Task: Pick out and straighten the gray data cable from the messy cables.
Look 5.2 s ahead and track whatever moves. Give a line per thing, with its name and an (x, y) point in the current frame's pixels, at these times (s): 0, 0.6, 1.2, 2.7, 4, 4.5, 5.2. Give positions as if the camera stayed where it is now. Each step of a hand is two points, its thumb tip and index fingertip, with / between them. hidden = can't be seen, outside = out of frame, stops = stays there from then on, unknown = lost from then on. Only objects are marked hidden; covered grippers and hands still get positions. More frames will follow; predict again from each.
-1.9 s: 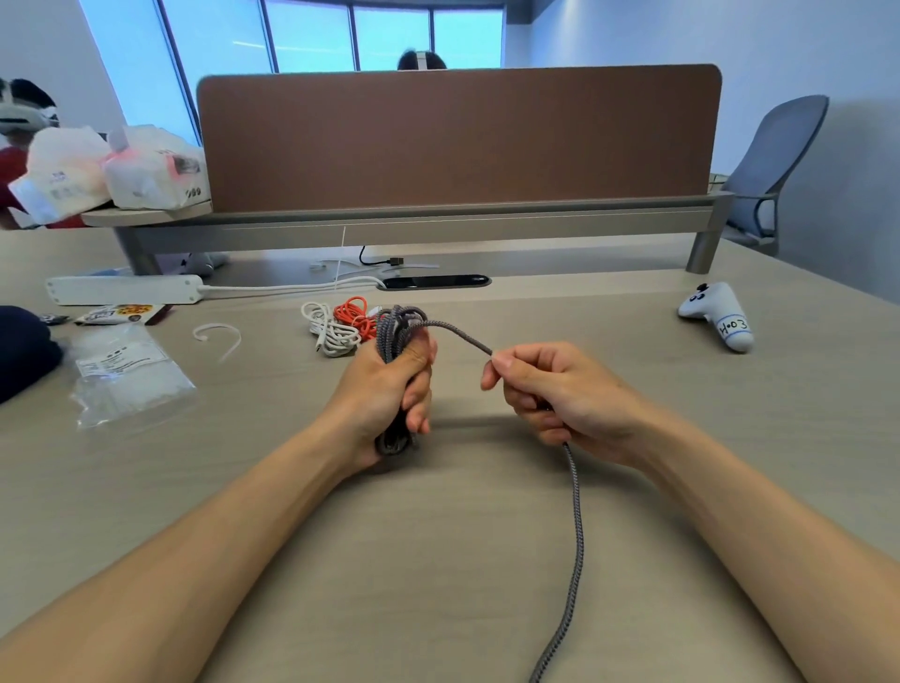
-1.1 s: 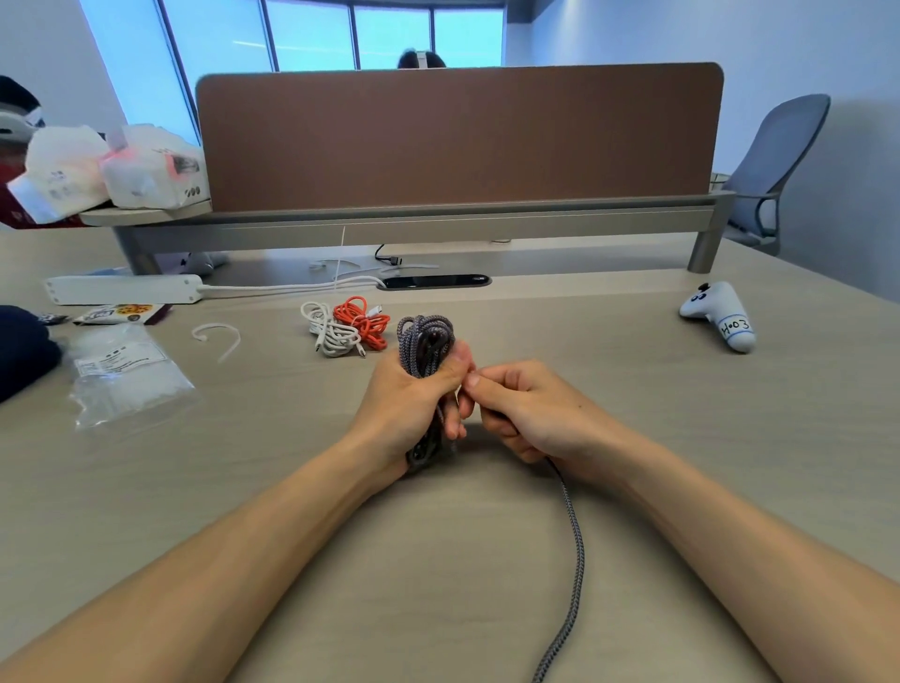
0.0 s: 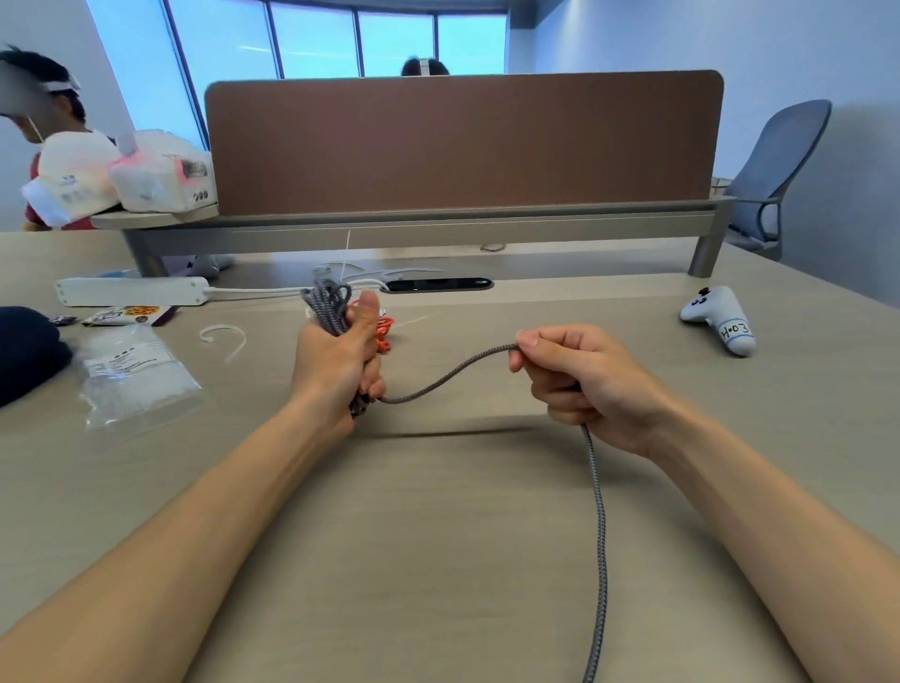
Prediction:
gray braided data cable: (340, 338) (455, 389) (409, 363) (397, 360) (439, 375) (434, 381) (449, 387)
left hand: (374, 285)/(361, 328) (501, 397)/(490, 385) (442, 322)/(430, 379) (418, 306)/(450, 340) (501, 427)/(456, 377) (478, 359)/(455, 399) (495, 365)/(497, 382)
right hand: (519, 338)/(518, 372) (508, 342)/(483, 366) (489, 359)/(493, 392) (468, 380)/(468, 411) (539, 308)/(525, 337) (532, 312)/(523, 348) (478, 370)/(480, 418)

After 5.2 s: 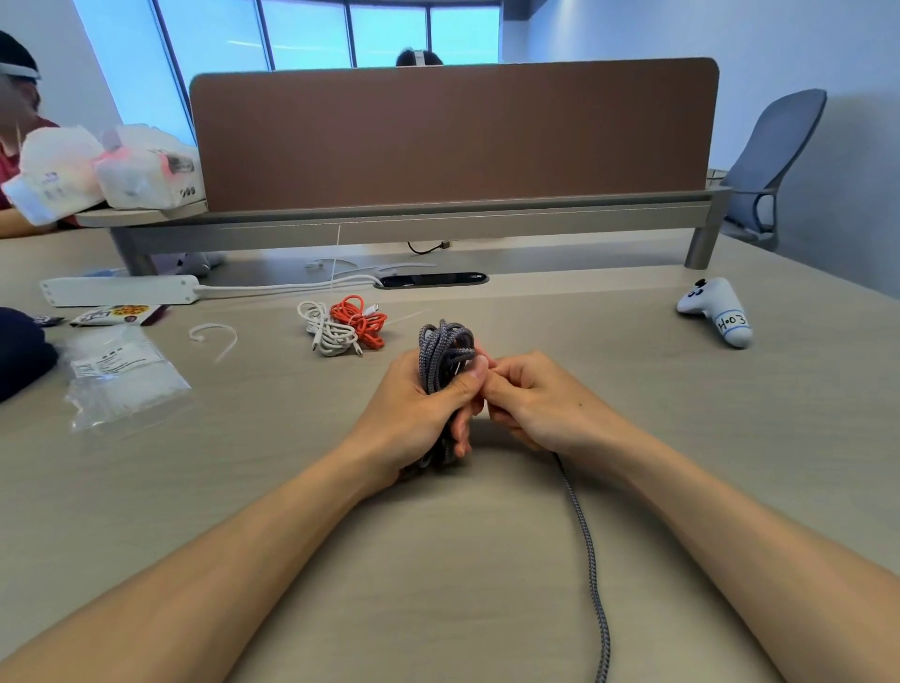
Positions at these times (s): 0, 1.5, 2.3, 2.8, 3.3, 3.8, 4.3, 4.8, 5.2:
gray braided data cable: (442, 383) (428, 369) (387, 355) (420, 374) (344, 340) (289, 316) (429, 364) (436, 382) (405, 371)
left hand: (488, 360)/(490, 377) (490, 416)/(439, 368) (419, 314)/(419, 357) (469, 347)/(484, 348) (372, 292)/(381, 302) (316, 282)/(310, 309) (488, 413)/(421, 360) (471, 384)/(459, 405) (449, 340)/(431, 386)
right hand: (471, 366)/(474, 415) (499, 341)/(485, 375) (494, 345)/(496, 386) (472, 364)/(485, 406) (475, 374)/(472, 408) (481, 405)/(487, 442) (486, 358)/(482, 393) (502, 333)/(495, 373) (500, 349)/(508, 393)

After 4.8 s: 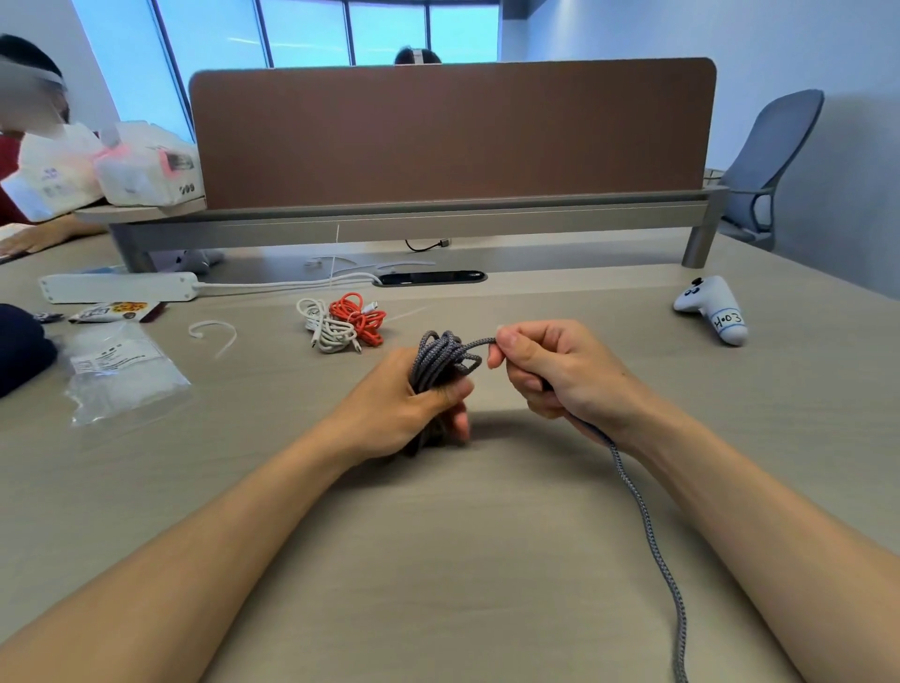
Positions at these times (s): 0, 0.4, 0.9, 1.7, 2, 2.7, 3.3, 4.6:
gray braided data cable: (435, 377) (404, 367) (421, 371) (285, 315) (385, 343) (419, 382) (424, 370) (414, 380)
left hand: (470, 380)/(458, 401) (448, 336)/(430, 382) (459, 330)/(456, 360) (306, 289)/(291, 303) (427, 340)/(393, 333) (472, 368)/(436, 401) (466, 338)/(461, 353) (481, 408)/(441, 405)
right hand: (500, 329)/(494, 369) (499, 345)/(506, 388) (458, 368)/(467, 414) (463, 395)/(472, 436) (492, 345)/(491, 388) (512, 321)/(506, 357) (468, 361)/(467, 399) (489, 350)/(484, 350)

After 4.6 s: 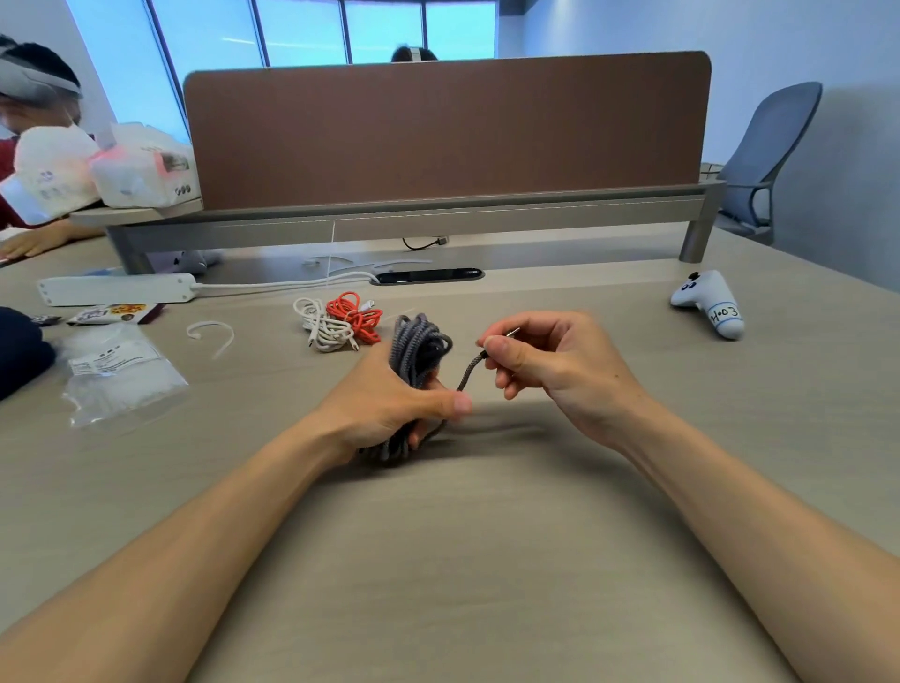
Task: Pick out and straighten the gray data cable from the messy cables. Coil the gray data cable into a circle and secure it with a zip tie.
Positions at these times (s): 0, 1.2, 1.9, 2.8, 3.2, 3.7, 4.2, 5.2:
gray braided data cable: (409, 377) (474, 383) (395, 360) (135, 350) (138, 347) (152, 351) (322, 343) (349, 346)
white zip tie: (224, 325) (224, 325) (224, 325) (224, 325) (228, 345) (235, 375) (400, 405) (425, 297)
left hand: (477, 405)/(437, 402) (492, 408)/(479, 370) (432, 354)/(416, 373) (165, 329)/(159, 336) (171, 326)/(164, 330) (182, 314)/(185, 333) (367, 324)/(366, 340) (388, 322)/(386, 338)
right hand: (484, 346)/(479, 347) (450, 369)/(463, 371) (454, 367)/(452, 350) (232, 361)/(214, 348) (218, 352)/(220, 352) (240, 371)/(243, 371) (397, 367)/(403, 373) (467, 307)/(467, 316)

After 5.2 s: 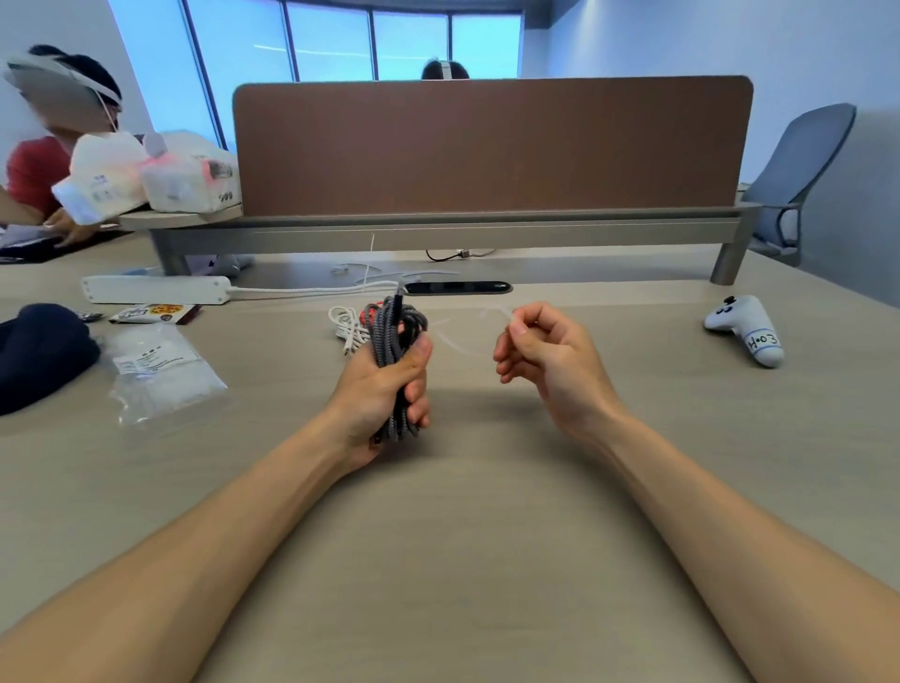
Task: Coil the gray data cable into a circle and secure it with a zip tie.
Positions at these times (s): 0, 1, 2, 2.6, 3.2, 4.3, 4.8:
gray braided data cable: (394, 360) (412, 381) (421, 382) (430, 384) (430, 380) (432, 382) (442, 375)
white zip tie: (464, 313) (457, 349) (427, 384) (452, 346) (443, 370) (439, 375) (438, 377)
left hand: (434, 338)/(428, 354) (396, 316)/(438, 360) (443, 397)/(453, 385) (448, 396)/(452, 397) (438, 390)/(443, 382) (435, 398)/(442, 390) (436, 401)/(445, 391)
right hand: (508, 325)/(510, 335) (476, 359)/(478, 367) (441, 393)/(452, 409) (461, 363)/(460, 377) (450, 374)/(447, 389) (444, 380)/(443, 394) (438, 375)/(449, 402)

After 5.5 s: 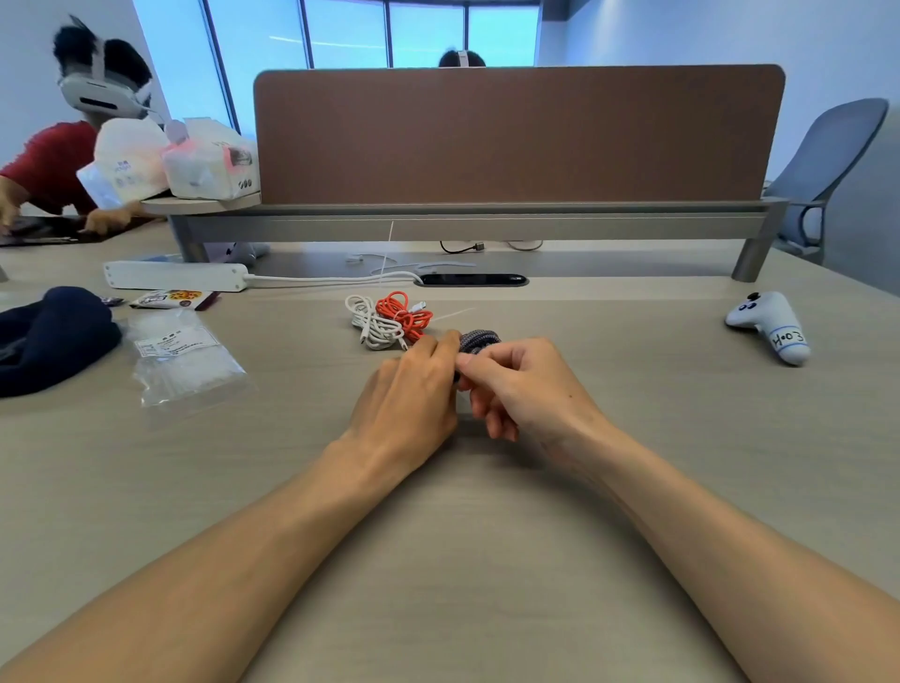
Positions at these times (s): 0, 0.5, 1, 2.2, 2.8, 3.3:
gray braided data cable: (471, 348) (434, 349) (419, 338) (469, 347) (452, 343) (496, 351)
white zip tie: (448, 363) (440, 360) (433, 374) (465, 356) (452, 349) (502, 345)
left hand: (447, 377)/(457, 331) (433, 374)/(425, 331) (415, 362)/(422, 349) (478, 372)/(461, 346) (473, 366)/(449, 333) (420, 349)/(421, 322)
right hand: (456, 354)/(461, 393) (474, 373)/(477, 397) (475, 396)/(474, 418) (480, 372)/(497, 397) (466, 349)/(479, 383) (481, 350)/(476, 365)

